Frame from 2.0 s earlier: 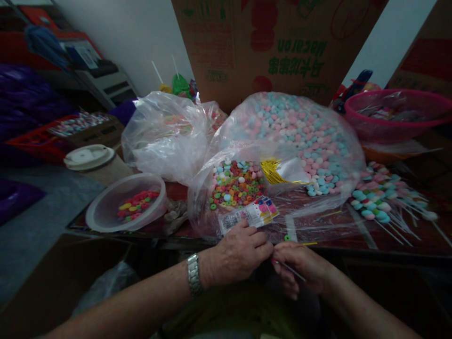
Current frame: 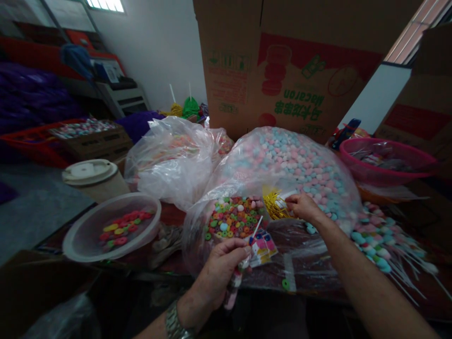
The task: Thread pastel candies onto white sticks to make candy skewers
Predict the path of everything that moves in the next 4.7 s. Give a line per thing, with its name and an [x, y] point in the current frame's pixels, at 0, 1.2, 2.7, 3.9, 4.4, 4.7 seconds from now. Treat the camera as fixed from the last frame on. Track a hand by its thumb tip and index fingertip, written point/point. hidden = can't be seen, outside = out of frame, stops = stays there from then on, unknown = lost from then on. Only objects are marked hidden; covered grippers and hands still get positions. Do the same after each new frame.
wrapped pink candy skewer: [241, 264] [244, 301] [245, 311] [259, 255] [259, 240] [396, 327]
gold twist tie: [282, 201] [270, 259] [263, 270] [247, 292] [250, 278] hidden
clear printed candy wrapper: [253, 250] [253, 250] [253, 250] [253, 250] [253, 250] [259, 241]
left hand: [252, 248]/[249, 249] [261, 277]/[259, 275] [265, 272]/[259, 277] unknown
right hand: [282, 202]/[283, 201] [256, 281]/[250, 264] [267, 274]/[257, 265] [256, 287]/[256, 307] [252, 284]/[247, 322] [372, 326]/[364, 313]

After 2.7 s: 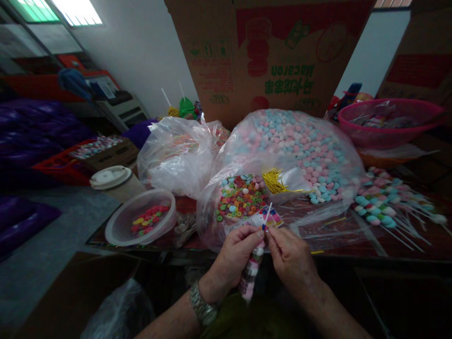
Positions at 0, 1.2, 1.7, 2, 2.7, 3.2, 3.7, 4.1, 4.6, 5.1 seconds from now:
wrapped pink candy skewer: [253, 264] [260, 221] [259, 210] [392, 266] hidden hidden hidden hidden hidden hidden
gold twist tie: [266, 233] [252, 250] [254, 240] hidden hidden hidden hidden hidden hidden hidden
clear printed candy wrapper: [257, 223] [257, 223] [257, 223] [263, 215] [263, 221] [282, 237] [295, 233] [287, 217] [291, 222] [276, 220]
right hand: [269, 236]/[261, 231] [259, 245]/[261, 259] [256, 244]/[256, 272] [368, 267]/[363, 260] [271, 231]/[269, 225] [286, 234]/[284, 243] [320, 224]/[316, 243] [398, 222]/[393, 226] [310, 225]/[304, 221] [342, 229]/[335, 223]

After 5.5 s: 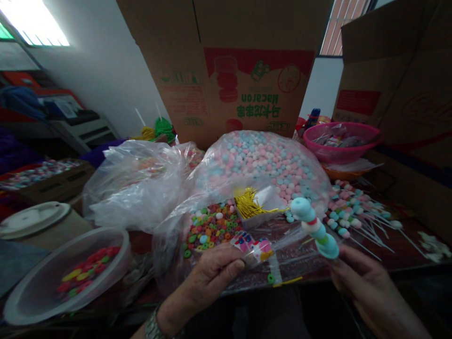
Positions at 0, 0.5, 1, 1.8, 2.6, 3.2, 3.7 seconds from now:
clear printed candy wrapper: [253, 254] [260, 264] [261, 268] [258, 270] [261, 268] [247, 253] [256, 267]
blue pastel candy skewer: [315, 229] [291, 216] [277, 228] [266, 230] [284, 231] [304, 256] [301, 271]
left hand: [242, 264]/[244, 275] [251, 274]/[244, 277] [250, 270]/[245, 280] [250, 280]/[248, 279] [244, 266]/[244, 280] [232, 262]/[235, 276] [234, 262]/[236, 273]
right hand: [324, 257]/[318, 256] [282, 255]/[277, 249] [274, 253]/[278, 266] [265, 268]/[269, 275] [268, 262]/[266, 263] [327, 272]/[314, 267] [343, 269]/[323, 258]

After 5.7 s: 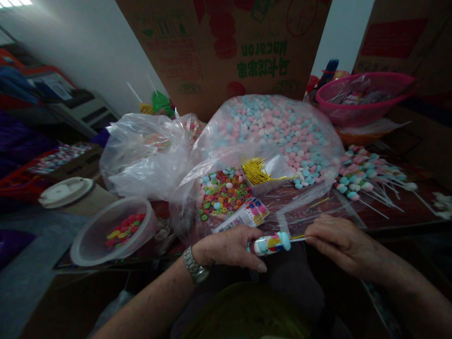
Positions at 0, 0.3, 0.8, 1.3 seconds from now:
clear printed candy wrapper: [263, 246] [261, 234] [267, 239] [265, 246]
blue pastel candy skewer: [268, 245] [269, 235] [272, 239] [272, 245]
left hand: [268, 275]/[265, 257] [262, 240]/[257, 234] [276, 256]/[265, 238] [279, 263]/[260, 251]
right hand: [308, 239]/[309, 249] [312, 239]/[317, 253] [315, 239]/[318, 254] [318, 249]/[320, 262]

